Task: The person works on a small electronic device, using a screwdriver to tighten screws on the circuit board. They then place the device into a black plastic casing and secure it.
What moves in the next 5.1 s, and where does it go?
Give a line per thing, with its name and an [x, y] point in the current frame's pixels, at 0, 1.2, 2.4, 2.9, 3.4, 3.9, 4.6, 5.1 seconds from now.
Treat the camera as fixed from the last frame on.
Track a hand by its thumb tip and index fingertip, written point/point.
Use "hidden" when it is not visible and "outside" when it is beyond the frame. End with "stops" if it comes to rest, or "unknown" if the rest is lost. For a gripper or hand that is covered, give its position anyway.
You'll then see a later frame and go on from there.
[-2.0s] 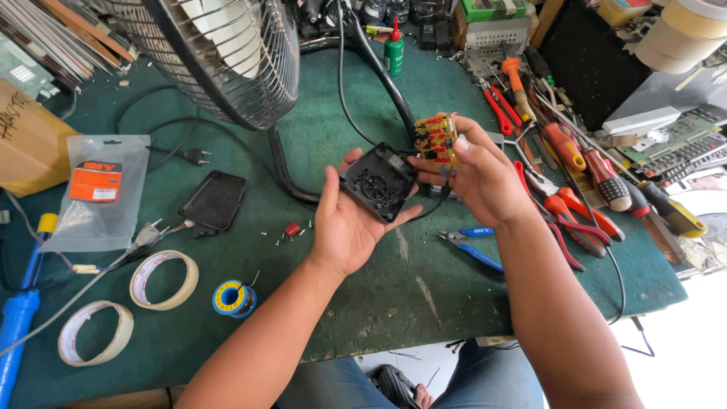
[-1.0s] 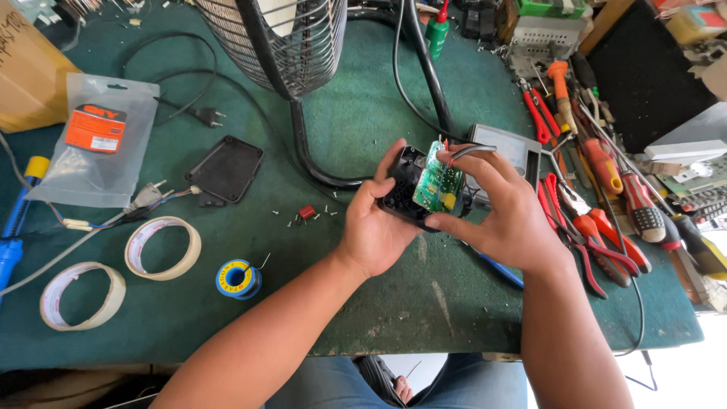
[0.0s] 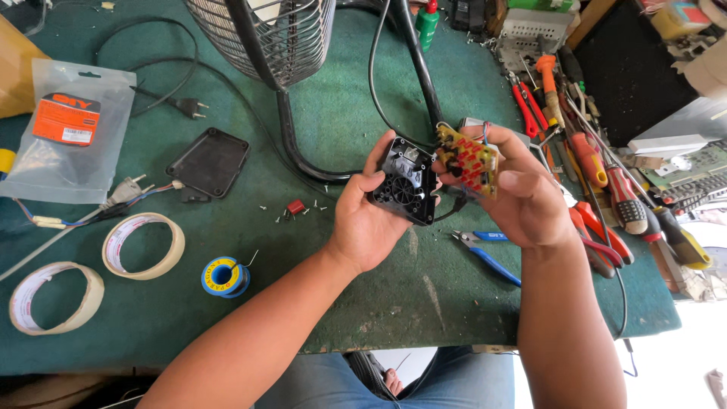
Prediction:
green circuit board: [467, 159] [410, 179] [406, 183] [408, 183] stops
left hand: [382, 175]/[392, 134] [390, 185]/[389, 133] stops
right hand: [503, 183]/[471, 134] [410, 218]/[423, 169] [408, 222]/[415, 174] [408, 223]/[409, 175] stops

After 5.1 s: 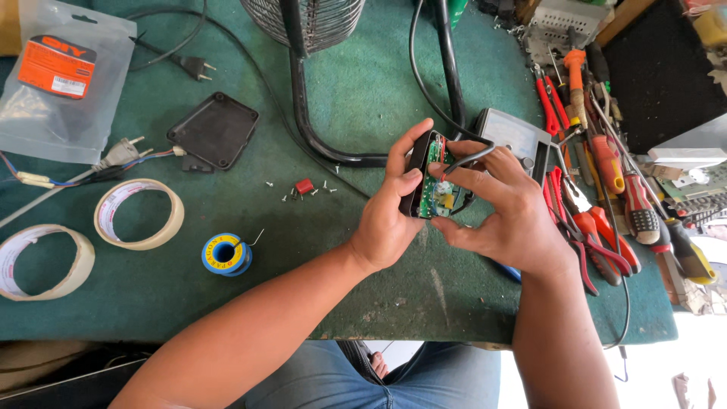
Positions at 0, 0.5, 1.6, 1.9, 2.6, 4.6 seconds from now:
black plastic casing: [418, 173] [419, 174] [425, 169] [419, 166] [415, 159] [449, 202]
green circuit board: [436, 178] [437, 178] [438, 173] [434, 170] [417, 160] [447, 202]
black fan cable: [415, 73] [417, 77] [431, 70] [432, 50] [441, 41] hidden
left hand: [418, 173]/[428, 123] [417, 173]/[433, 125] [413, 159]/[427, 129] [443, 181]/[417, 141] [423, 165]/[403, 124] [445, 207]/[449, 162]
right hand: [433, 217]/[436, 169] [434, 216]/[435, 171] [432, 213]/[444, 163] [432, 207]/[447, 155] [488, 171]/[487, 161] [489, 154]/[457, 164]

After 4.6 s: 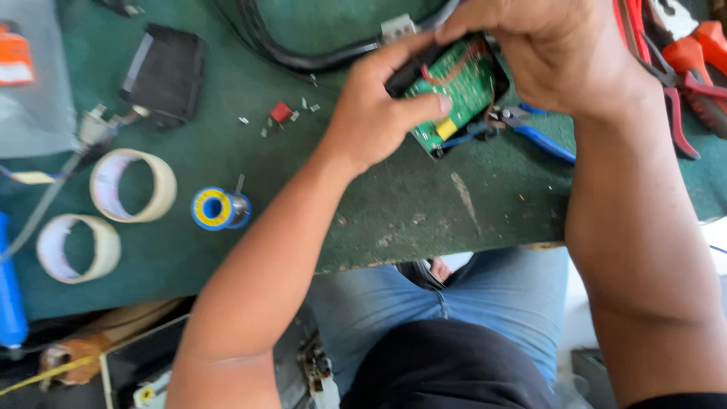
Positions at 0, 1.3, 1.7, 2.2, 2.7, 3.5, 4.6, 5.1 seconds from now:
black plastic casing: [452, 95] [359, 11] [354, 8] [383, 37] [379, 34] [378, 29] [398, 23] [395, 24]
green circuit board: [450, 95] [361, 11] [359, 10] [379, 35] [379, 34] [378, 29] [398, 19] [395, 20]
left hand: [447, 103]/[444, 38] [367, 16]/outside [367, 12]/outside [374, 35]/[361, 7] [378, 32]/[356, 1] [373, 32]/outside [401, 28]/outside [399, 29]/outside
right hand: [493, 6]/[446, 39] [445, 24]/outside [435, 41]/[431, 5] [456, 29]/[455, 1] [441, 36]/[440, 18] [427, 45]/[429, 36] [441, 39]/[436, 5] [447, 44]/[437, 27]

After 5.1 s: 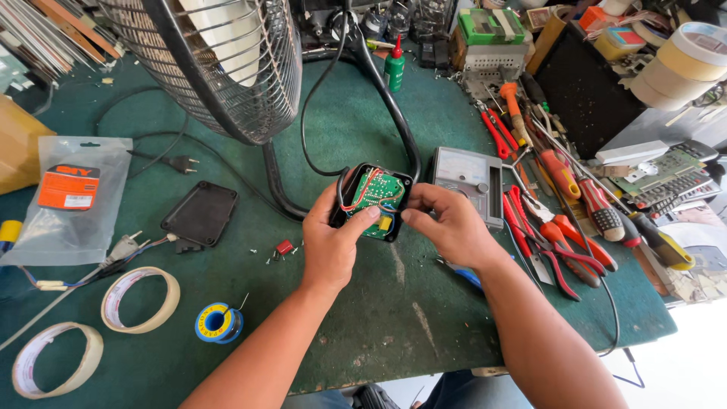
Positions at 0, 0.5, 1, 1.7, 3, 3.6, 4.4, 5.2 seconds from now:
black fan cable: [302, 120] [297, 124] [290, 161] [294, 159] [292, 123] [294, 124] [298, 125] [293, 136]
small silver screw: hidden hidden hidden hidden [400, 180] [396, 182] [404, 176] [393, 214]
left hand: [379, 207]/[355, 173] [374, 206]/[348, 178] [377, 218]/[360, 193] [370, 204]/[370, 188] [387, 207]/[366, 187] stops
right hand: [407, 216]/[401, 205] [402, 214]/[399, 192] [407, 217]/[401, 181] [261, 256]/[264, 253] [407, 184]/[405, 178] [404, 184]/[401, 179] [409, 177]/[412, 174] [397, 211]/[396, 208]

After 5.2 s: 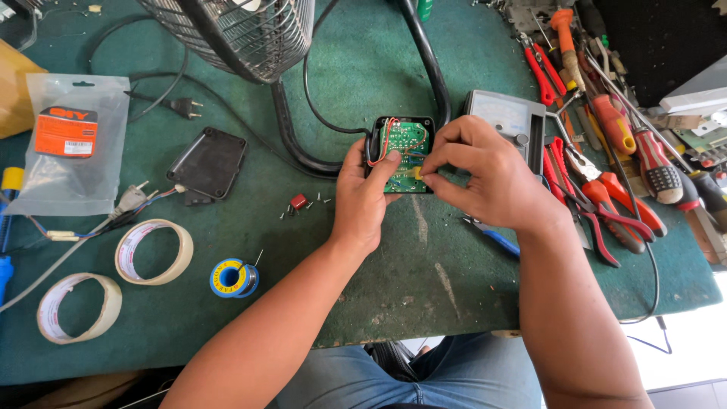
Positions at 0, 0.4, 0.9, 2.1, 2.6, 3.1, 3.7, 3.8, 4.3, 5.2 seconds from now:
black plastic casing: [403, 155] [403, 155] [400, 153] [396, 149] [395, 162] [408, 171] [401, 182] [408, 183] [406, 179] [413, 194]
green circuit board: [403, 156] [403, 156] [401, 153] [399, 149] [395, 163] [408, 170] [402, 182] [409, 183] [406, 179] [413, 193]
long screwdriver with black and yellow handle: [685, 166] [685, 166] [685, 166] [685, 166] [685, 166] [685, 166] outside outside [660, 264] [644, 199]
black fan cable: [306, 80] [304, 80] [302, 86] [305, 87] [317, 47] [321, 49] [312, 80] [318, 85] [333, 136] [327, 112]
left hand: [398, 151]/[387, 140] [397, 152]/[385, 142] [395, 151]/[383, 141] [394, 149]/[380, 139] [390, 157]/[377, 153] [400, 161]/[387, 156] [395, 176]/[393, 169] [402, 174]/[398, 169] [400, 176]/[393, 164] [404, 190]/[404, 174]
right hand: [427, 173]/[426, 169] [433, 179]/[431, 174] [423, 179]/[423, 177] [420, 182]/[418, 177] [431, 191]/[431, 180] outside outside unknown

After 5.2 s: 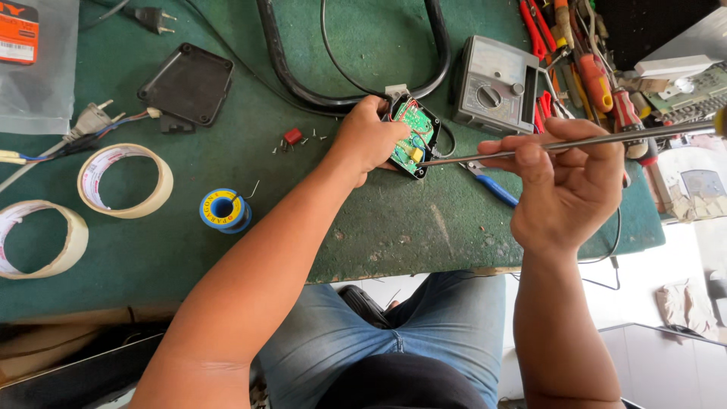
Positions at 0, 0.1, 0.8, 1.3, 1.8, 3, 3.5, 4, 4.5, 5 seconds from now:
black plastic casing: [411, 136] [411, 135] [410, 135] [411, 135] [412, 136] [410, 138] [407, 155] stops
green circuit board: [411, 136] [411, 135] [410, 135] [411, 135] [412, 136] [410, 137] [410, 154] stops
long screwdriver with black and yellow handle: [642, 134] [628, 130] [598, 121] [596, 97] [595, 101] [619, 88] [630, 180] [656, 161] outside [595, 43]
black fan cable: [325, 40] [325, 39] [322, 39] [323, 35] [323, 26] [322, 7] [337, 41] stops
left hand: [403, 131]/[402, 116] [403, 131]/[401, 118] [403, 129]/[401, 118] [402, 130]/[402, 114] [403, 129]/[403, 115] [405, 131]/[404, 123] [301, 125]/[301, 109] [313, 134]/[318, 132] [369, 49]/[372, 40] [376, 44]/[381, 50]
right hand: [533, 141]/[555, 134] [523, 138]/[544, 131] [497, 136]/[513, 131] [521, 117]/[505, 103] [512, 106]/[536, 117] [672, 70]/[653, 57] [684, 198]/[654, 169] [613, 175]/[619, 162] [698, 78]/[722, 82] [582, 34]/[594, 26]

